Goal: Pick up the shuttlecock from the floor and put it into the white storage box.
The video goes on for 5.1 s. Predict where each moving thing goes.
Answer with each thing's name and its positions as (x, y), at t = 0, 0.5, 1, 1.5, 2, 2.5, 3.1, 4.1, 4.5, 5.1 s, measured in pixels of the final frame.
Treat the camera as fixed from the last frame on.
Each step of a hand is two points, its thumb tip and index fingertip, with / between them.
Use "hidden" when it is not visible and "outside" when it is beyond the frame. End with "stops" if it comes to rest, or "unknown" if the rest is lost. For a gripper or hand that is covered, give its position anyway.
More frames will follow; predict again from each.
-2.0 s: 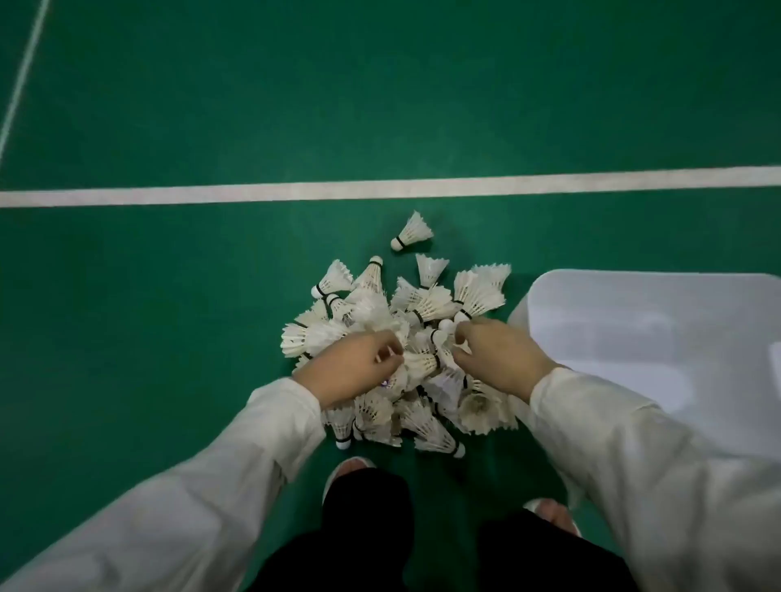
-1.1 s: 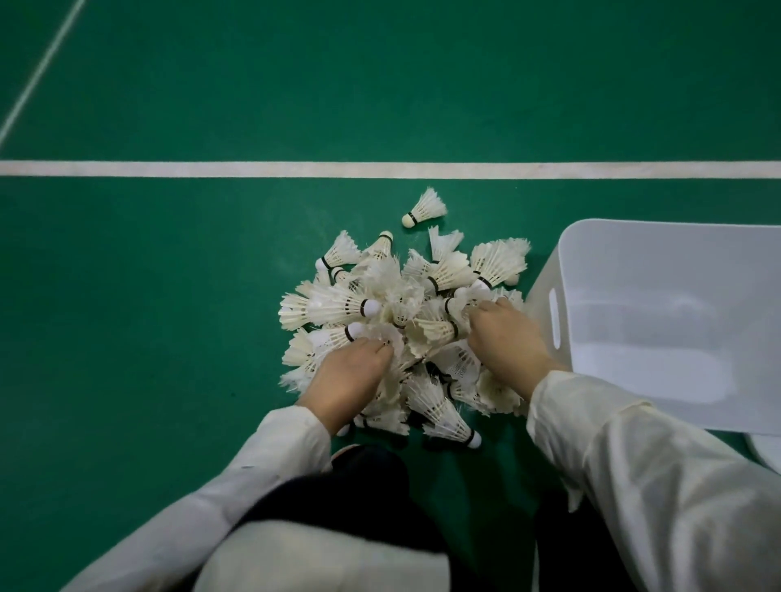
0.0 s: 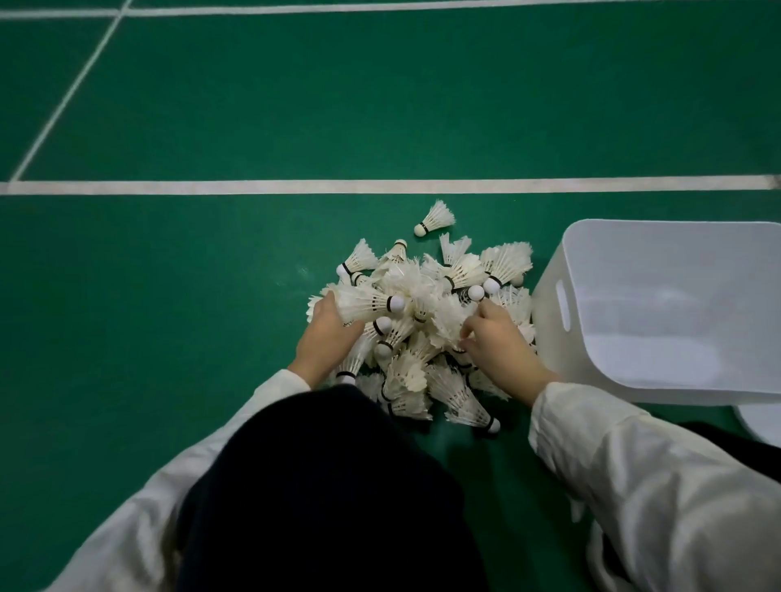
white feather shuttlecock: (451, 322) (455, 317) (622, 235) (583, 292) (594, 300) (605, 308) stops
white feather shuttlecock: (367, 304) (384, 292) (512, 229) (602, 290) (617, 321) (668, 300) (589, 304) (575, 299) stops
white feather shuttlecock: hidden hidden (522, 200) (602, 270) (610, 299) (583, 272) (588, 307) (673, 282) (582, 327) (576, 331)
white feather shuttlecock: hidden hidden (523, 175) (592, 256) (601, 284) (568, 251) (576, 289) (626, 280) (612, 291) (642, 291)
left hand: (367, 318)/(349, 298) (369, 299)/(359, 306) (527, 178)/(516, 185) (598, 256)/(588, 257) (599, 284)/(595, 288) (567, 256)/(561, 253) (581, 297)/(574, 301) (654, 295)/(628, 266) (619, 309)/(611, 309) (622, 294)/(623, 279)
right hand: (462, 336)/(463, 327) (467, 307)/(466, 317) (645, 225)/(644, 234) (603, 295)/(591, 297) (625, 271)/(608, 261) (663, 283)/(674, 284) (592, 298)/(594, 302) (678, 278)/(677, 280) (597, 324)/(588, 321) (651, 298)/(654, 297)

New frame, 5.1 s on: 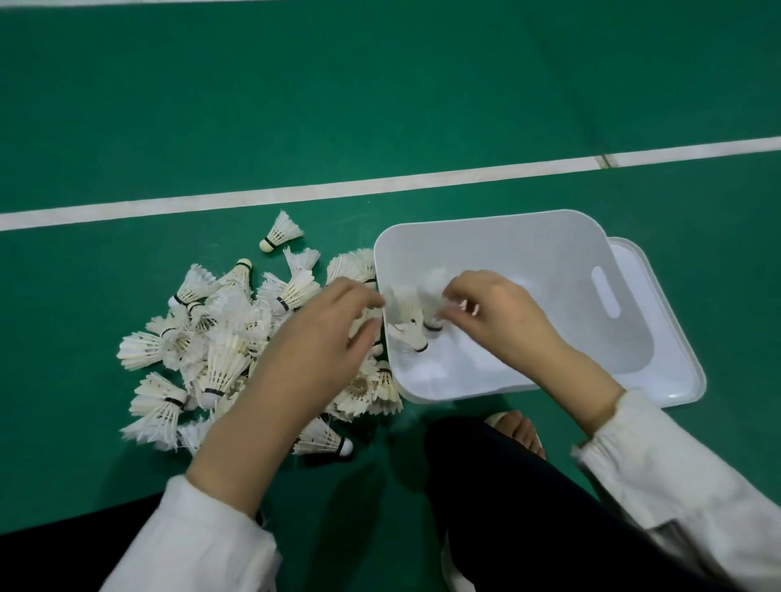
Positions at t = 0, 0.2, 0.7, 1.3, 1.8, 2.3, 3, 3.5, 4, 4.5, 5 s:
white feather shuttlecock: (433, 300) (452, 323) (451, 328) (450, 334) (450, 334) (450, 334) (450, 334) (450, 334) hidden hidden hidden
cream feather shuttlecock: (355, 388) (355, 388) (355, 388) (355, 395) (344, 399) (331, 404) (325, 375) (322, 256) (418, 337) (438, 367) (438, 367)
cream feather shuttlecock: hidden hidden hidden (276, 354) (276, 354) (276, 354) (279, 353) (253, 300) (342, 322) (376, 319) (408, 294)
bright white shuttlecock: hidden hidden hidden (313, 367) (317, 365) (283, 373) (302, 402) (277, 366) (345, 387) (362, 386) (389, 381)
left hand: (380, 317)/(388, 298) (351, 338)/(356, 336) (320, 371)/(324, 370) (317, 399)/(313, 374) (328, 398)/(330, 392) (273, 389)/(274, 402) (283, 361)/(277, 359) (259, 297)/(257, 304) (347, 327)/(338, 334) (374, 333)/(361, 340) (418, 310)/(407, 310)
right hand: (441, 307)/(447, 304) (460, 328)/(464, 327) (387, 310)/(383, 311) (356, 437)/(352, 409) (345, 405)/(340, 405) (331, 392)/(330, 394) (325, 380)/(325, 378) (316, 242)/(323, 246) (428, 344)/(430, 348) (436, 315)/(417, 289) (418, 330)/(401, 285)

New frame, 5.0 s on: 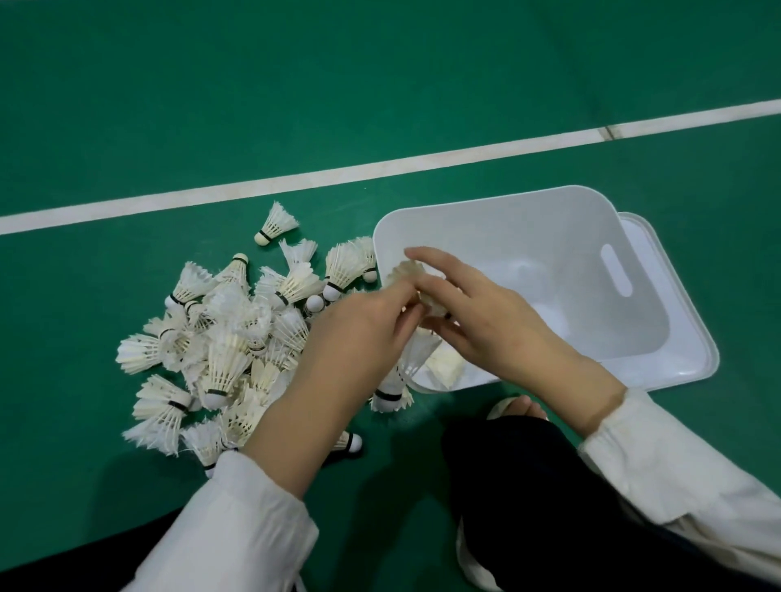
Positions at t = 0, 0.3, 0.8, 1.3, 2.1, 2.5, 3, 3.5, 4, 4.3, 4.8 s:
cream feather shuttlecock: (415, 286) (469, 292) (435, 354) stops
bright white shuttlecock: (397, 376) (415, 300) (416, 305) (458, 302) (453, 309) (451, 312) (451, 312) (451, 312) (451, 312) hidden hidden
cream feather shuttlecock: (297, 286) (297, 286) (297, 286) (297, 286) (297, 286) (279, 290) (271, 306) (282, 308) (395, 224) (449, 283) (444, 308)
white feather shuttlecock: hidden hidden hidden hidden hidden hidden (195, 307) (232, 308) (321, 215) (415, 242) (429, 266)
white feather shuttlecock: hidden hidden hidden hidden hidden hidden hidden hidden (302, 262) (382, 287) (402, 304)
left hand: (423, 300)/(412, 300) (436, 261)/(423, 256) (413, 297)/(412, 299) (424, 303)/(432, 282) (227, 307)/(228, 298) (263, 341)/(261, 320) (196, 318)/(196, 336) (226, 321)/(228, 330) (315, 227)/(310, 232) (405, 249)/(402, 249) (415, 275)/(403, 282)
right hand: (424, 321)/(404, 274) (476, 297)/(487, 299) (447, 314)/(440, 287) (470, 295)/(467, 299) (304, 290)/(305, 274) (284, 296)/(298, 268) (277, 308)/(277, 311) (279, 319)/(275, 315) (416, 255)/(412, 258) (457, 294)/(450, 292) (478, 291)/(464, 265)

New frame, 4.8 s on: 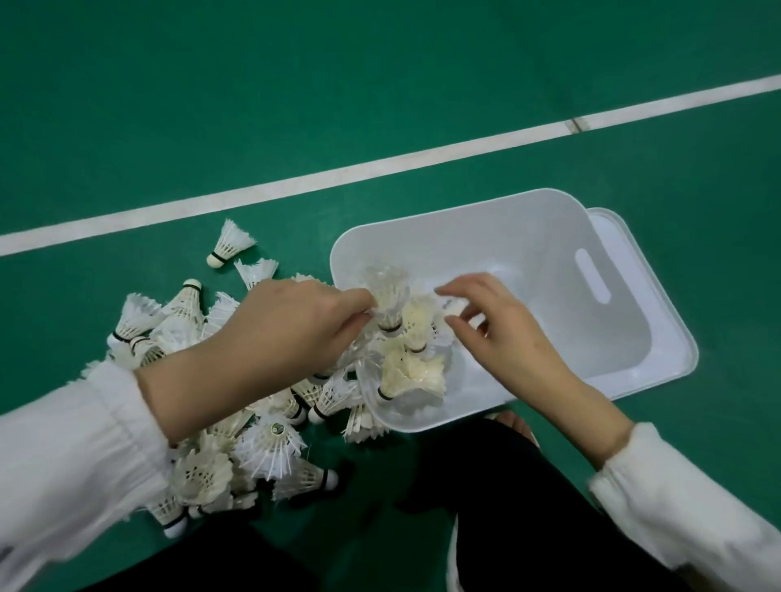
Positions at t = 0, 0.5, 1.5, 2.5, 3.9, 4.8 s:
white feather shuttlecock: (387, 299) (453, 300) hidden (488, 379) stops
white feather shuttlecock: (360, 342) (379, 310) (417, 317) (453, 350) hidden hidden
white feather shuttlecock: hidden hidden hidden hidden (214, 374) (225, 359)
white feather shuttlecock: hidden hidden hidden hidden (166, 407) (140, 391)
left hand: (372, 311)/(362, 314) (404, 319)/(399, 276) (413, 352)/(400, 342) (284, 377)/(287, 369) (157, 398)/(175, 376) (136, 374)/(138, 375)
right hand: (447, 315)/(429, 288) (453, 316)/(464, 317) (425, 341)/(425, 276) (456, 353)/(450, 339) (242, 361)/(246, 363) (240, 362)/(248, 361)

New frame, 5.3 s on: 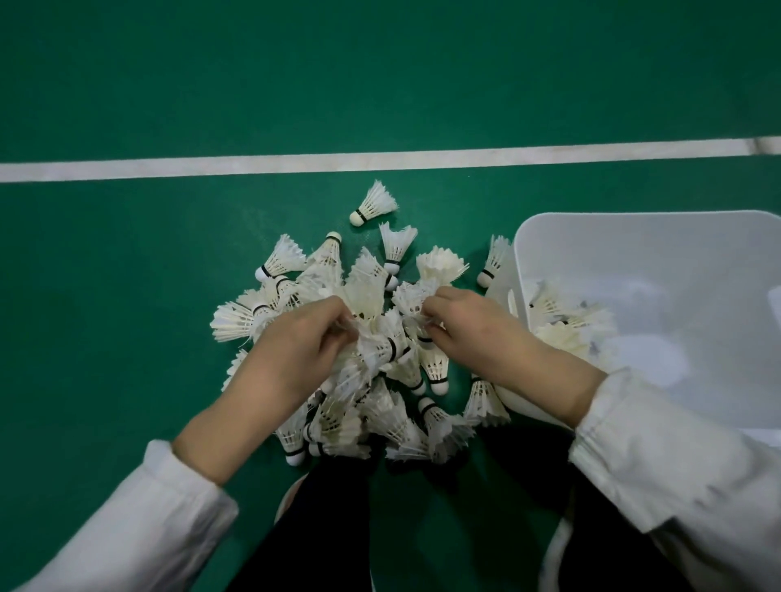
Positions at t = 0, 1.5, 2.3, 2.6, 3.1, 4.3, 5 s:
white feather shuttlecock: (416, 308) (557, 288) stops
white feather shuttlecock: (382, 349) (626, 332) (689, 314) (630, 281) (675, 284) hidden hidden
cream feather shuttlecock: (351, 376) (538, 351) (565, 299) (562, 317) (578, 338) hidden (594, 299)
left hand: (346, 330)/(353, 332) (591, 316)/(576, 322) (620, 325)/(605, 315) (610, 344)/(595, 340) (633, 348)/(619, 341) (428, 323)/(415, 318) (328, 325)/(327, 321)
right hand: (423, 315)/(424, 312) (663, 323)/(644, 292) (659, 334)/(675, 334) (612, 303)/(616, 290) (637, 362)/(619, 338) (520, 316)/(506, 314) (390, 344)/(381, 319)

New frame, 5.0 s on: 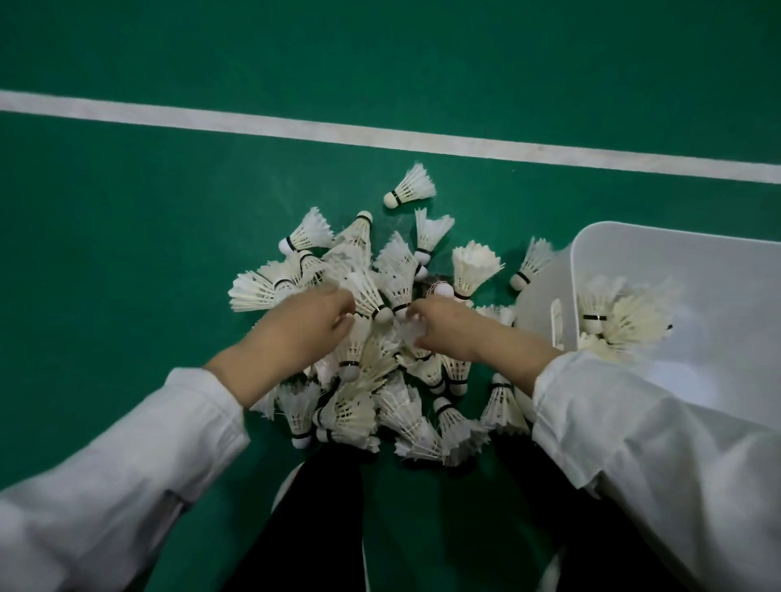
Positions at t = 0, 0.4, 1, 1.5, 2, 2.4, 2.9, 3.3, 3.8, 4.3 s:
white feather shuttlecock: (412, 330) (418, 328) (420, 334) (427, 333) (433, 287) (630, 216) (722, 370) (705, 377) (714, 379) (725, 382)
cream feather shuttlecock: hidden hidden (357, 368) (371, 357) (382, 319) (571, 262) (725, 305) (731, 360) (705, 398) (665, 412)
white feather shuttlecock: (367, 295) (382, 316) (383, 301) (399, 304) stops
left hand: (356, 310)/(354, 306) (375, 311)/(363, 291) (377, 312)/(371, 317) (373, 360)/(357, 336) (385, 321)/(366, 320) (582, 261)/(555, 247) (748, 303)/(707, 297) (750, 359)/(711, 345) (745, 390)/(711, 369) (675, 370)/(658, 362)
right hand: (416, 338)/(407, 310) (418, 321)/(423, 325) (423, 342)/(421, 339) (430, 342)/(427, 342) (428, 290)/(426, 294) (654, 246)/(640, 245) (741, 375)/(729, 372) (722, 386)/(707, 362) (723, 395)/(723, 384) (693, 422)/(678, 406)

